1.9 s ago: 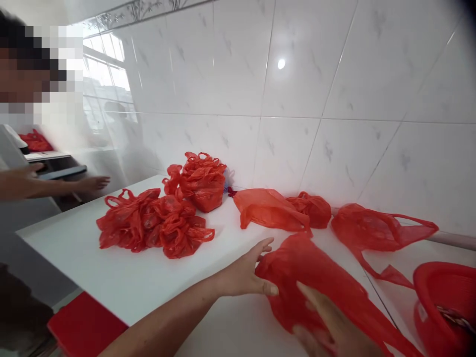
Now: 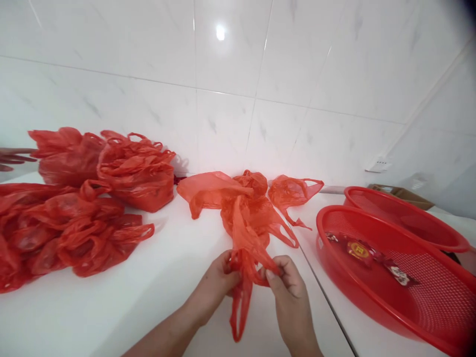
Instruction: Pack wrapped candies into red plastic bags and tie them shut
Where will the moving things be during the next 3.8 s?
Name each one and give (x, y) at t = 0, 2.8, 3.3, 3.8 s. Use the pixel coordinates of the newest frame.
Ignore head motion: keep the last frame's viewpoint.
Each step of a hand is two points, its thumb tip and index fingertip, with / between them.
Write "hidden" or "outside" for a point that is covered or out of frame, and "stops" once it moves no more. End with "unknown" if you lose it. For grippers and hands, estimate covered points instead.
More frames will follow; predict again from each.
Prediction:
red plastic bag: (245, 256) (248, 258) (233, 235) (235, 240)
left hand: (247, 274)/(249, 260) (215, 262)/(223, 253) (225, 248)/(236, 247) (209, 249)/(215, 256)

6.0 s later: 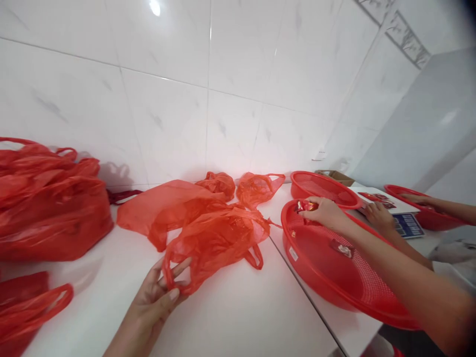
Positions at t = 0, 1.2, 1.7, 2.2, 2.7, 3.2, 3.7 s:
red plastic bag: (216, 243) hidden (215, 251) (211, 253) (207, 256) (213, 249) (228, 224)
handful of red and gold wrapped candies: (306, 207) (213, 250) (213, 250) (213, 250) (213, 250) (213, 250) hidden
handful of red and white wrapped candies: (343, 249) hidden hidden (298, 215) (225, 241) (230, 242) hidden

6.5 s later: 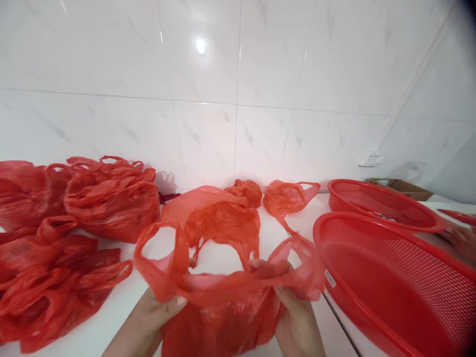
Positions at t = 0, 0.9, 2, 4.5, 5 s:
red plastic bag: (223, 307) (209, 336) (219, 348) hidden (1, 261)

